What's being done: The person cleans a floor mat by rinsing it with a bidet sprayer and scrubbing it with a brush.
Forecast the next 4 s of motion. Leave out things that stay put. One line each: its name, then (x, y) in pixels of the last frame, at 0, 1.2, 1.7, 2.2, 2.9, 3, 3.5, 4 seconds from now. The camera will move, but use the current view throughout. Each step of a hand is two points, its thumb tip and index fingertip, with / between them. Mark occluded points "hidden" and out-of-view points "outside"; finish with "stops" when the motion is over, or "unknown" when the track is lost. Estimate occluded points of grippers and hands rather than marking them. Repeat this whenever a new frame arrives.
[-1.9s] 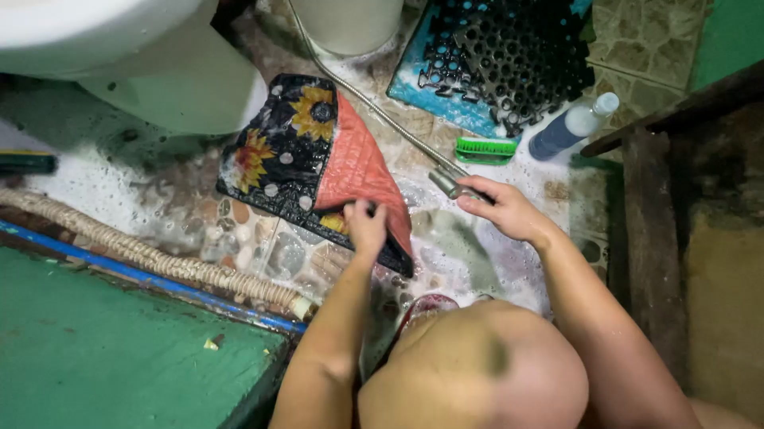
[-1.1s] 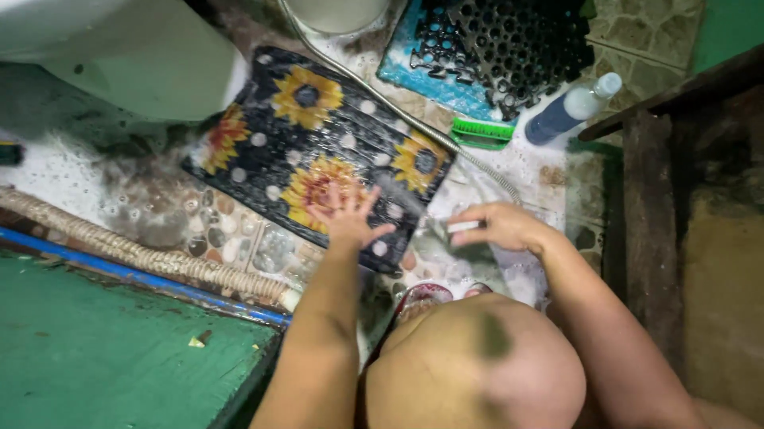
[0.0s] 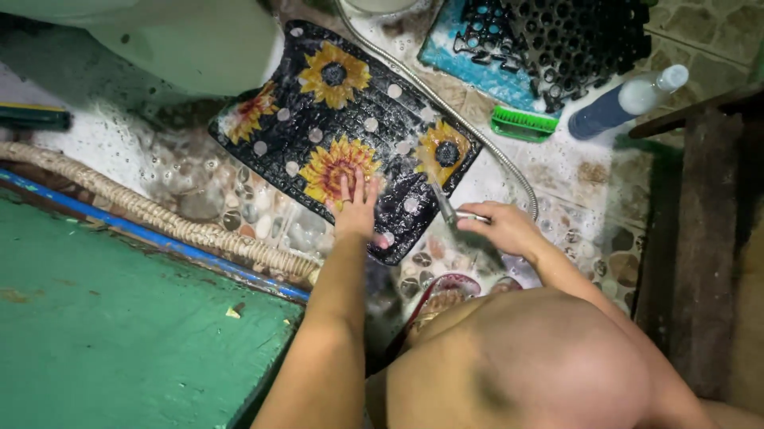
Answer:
black sunflower-print floor mat: (346, 137) (346, 137) (346, 137) (346, 137) (372, 151) (371, 151) (368, 160) (368, 160)
metal bidet sprayer with hose: (454, 213) (424, 182) (397, 194) (396, 131) (377, 169) (386, 136) (343, 149) (334, 149)
left hand: (383, 249)/(373, 174) (384, 248)/(376, 172) (376, 231)/(380, 169) (387, 255)/(377, 179) (384, 193)/(357, 174) (355, 178)/(335, 159) (349, 173)/(317, 150) (350, 180)/(318, 154)
right hand: (462, 227)/(461, 213) (432, 191)/(428, 182) (411, 200)/(403, 188) (399, 139)/(396, 133) (394, 175)/(387, 166) (394, 143)/(391, 133) (351, 154)/(346, 157) (340, 154)/(335, 156)

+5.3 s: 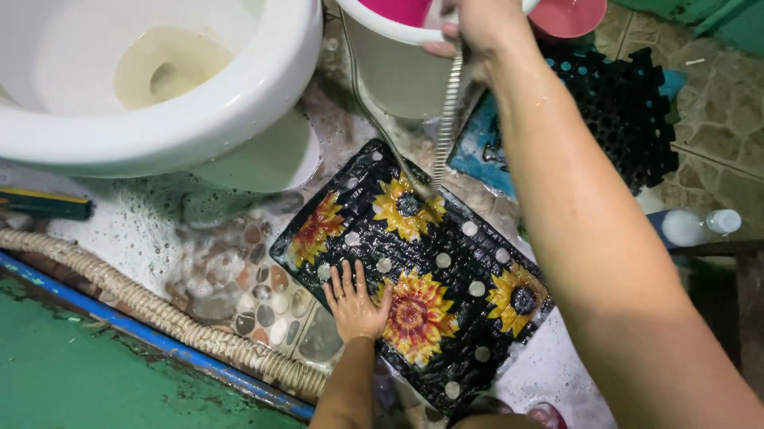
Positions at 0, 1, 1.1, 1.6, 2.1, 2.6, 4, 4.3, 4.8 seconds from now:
green scrub brush: (564, 232) (564, 232) (564, 232) (518, 221) (376, 252) (297, 248) (297, 250) (315, 219) (327, 212)
left hand: (389, 286)/(355, 259) (385, 289)/(355, 261) (385, 288)/(353, 261) (387, 293)/(357, 267) (328, 273)/(289, 261) (331, 275)/(287, 266) (331, 279)/(289, 272) stops
right hand: outside (490, 125)/(513, 94) (497, 191)/(526, 164) (505, 238)/(525, 205) (374, 266)/(380, 239) (303, 265)/(304, 244) (306, 266)/(317, 251) (334, 228)/(330, 223) (345, 227)/(350, 214)

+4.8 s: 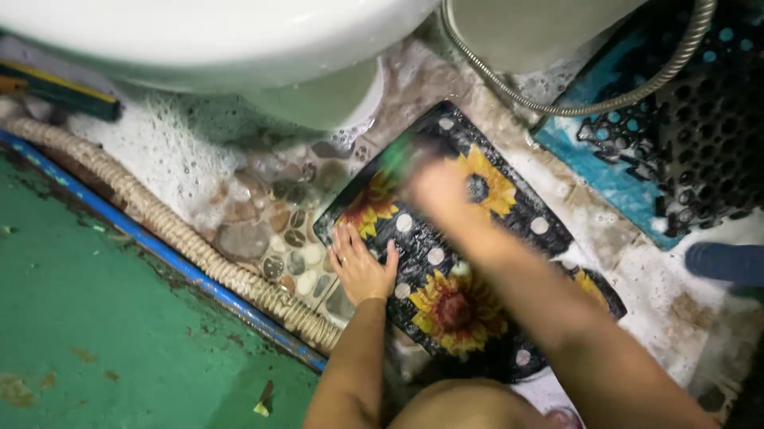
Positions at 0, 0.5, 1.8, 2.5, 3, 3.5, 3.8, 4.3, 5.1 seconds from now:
green scrub brush: (399, 161) (421, 183) (518, 169) (517, 147) (485, 140) (505, 143) (472, 195) (456, 237) (566, 199)
left hand: (390, 241)/(348, 222) (395, 238)/(353, 217) (384, 240)/(355, 222) (380, 239)/(351, 220) (391, 237)/(363, 217) (389, 240)/(361, 220) (387, 236)/(358, 216) (382, 232)/(354, 213) (382, 243)/(354, 222)
right hand: (415, 182)/(423, 169) (439, 202)/(455, 179) (502, 180)/(522, 158) (490, 167)/(512, 141) (483, 173)/(493, 147) (484, 167)/(501, 145) (470, 221)/(477, 200) (450, 256)/(455, 227) (534, 207)/(560, 185)

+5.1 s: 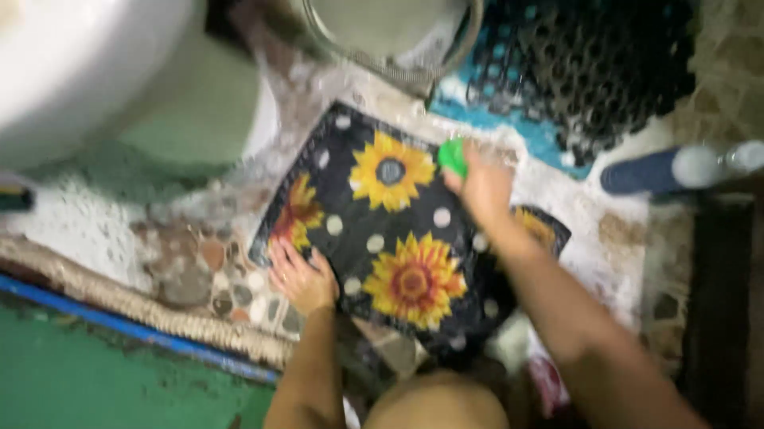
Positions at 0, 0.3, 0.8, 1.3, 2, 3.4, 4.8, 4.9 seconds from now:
green scrub brush: (454, 158) (362, 261) (355, 287) (374, 269) (459, 250) (470, 239) (533, 196) (421, 212)
left hand: (315, 250)/(281, 238) (314, 246)/(280, 236) (319, 244)/(286, 233) (315, 245)/(281, 233) (307, 240)/(273, 229) (385, 265)/(366, 246) stops
right hand: (445, 174)/(462, 147) (378, 273)/(372, 258) (369, 291)/(369, 264) (382, 289)/(388, 276) (449, 259)/(471, 236) (462, 268)/(480, 246) (509, 208)/(540, 190) (417, 237)/(434, 216)

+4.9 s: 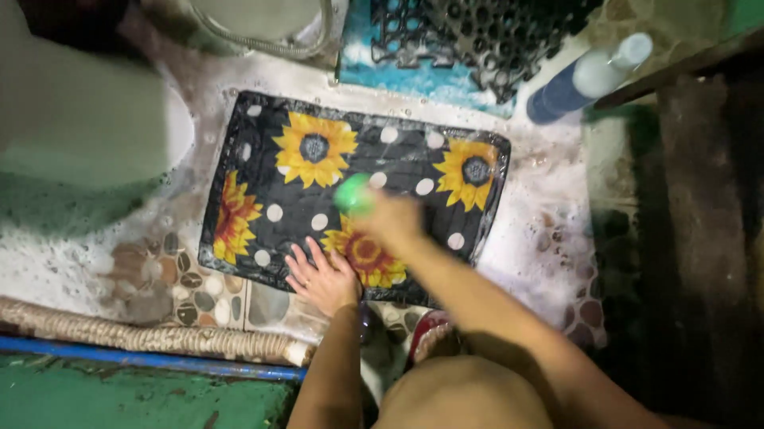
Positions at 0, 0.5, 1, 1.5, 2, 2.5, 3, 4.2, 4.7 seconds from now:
green scrub brush: (355, 197) (380, 175) (430, 125) (446, 124) (462, 148) (491, 194) (348, 240) (439, 304) (379, 280)
left hand: (333, 256)/(309, 242) (332, 255)/(308, 243) (334, 249)/(310, 236) (333, 257)/(309, 244) (328, 261)/(305, 247) (328, 253)/(307, 239) (278, 222)/(240, 204) (262, 210)/(223, 187) (264, 212)/(225, 188)
right hand: (356, 221)/(369, 197) (375, 199)/(388, 167) (416, 145)/(443, 108) (433, 136)/(455, 111) (448, 163)/(468, 141) (478, 212)/(500, 196) (349, 269)/(339, 271) (426, 342)/(420, 337) (371, 307)/(375, 308)

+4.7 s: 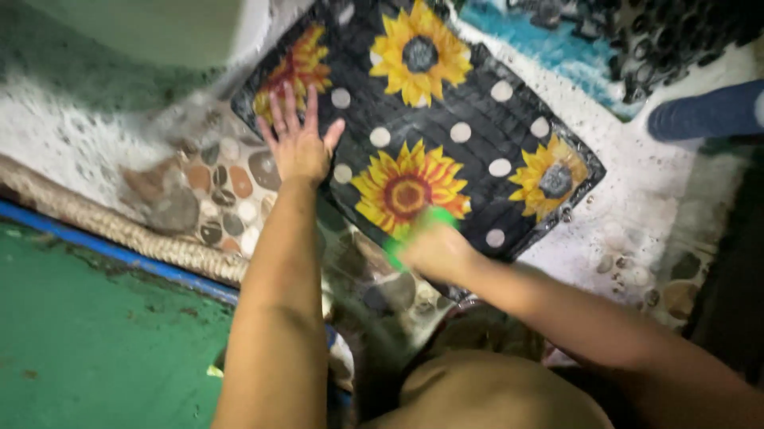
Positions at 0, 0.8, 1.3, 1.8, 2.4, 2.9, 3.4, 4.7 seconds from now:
metal bidet sprayer with hose: hidden hidden hidden hidden outside outside outside (552, 243)
green scrub brush: (419, 236) (497, 243) (368, 110) (506, 120) (514, 153) stops
left hand: (342, 122)/(310, 82) (347, 122)/(316, 83) (341, 117)/(317, 80) (345, 130)/(319, 95) (381, 141)/(343, 116) (377, 132)/(341, 107) (392, 71)/(442, 45) (381, 222)/(378, 208)
right hand: (418, 256)/(423, 259) (489, 265)/(494, 258) (369, 132)/(377, 94) (495, 133)/(533, 103) outside outside (523, 129)/(505, 83) (575, 258)/(550, 252)

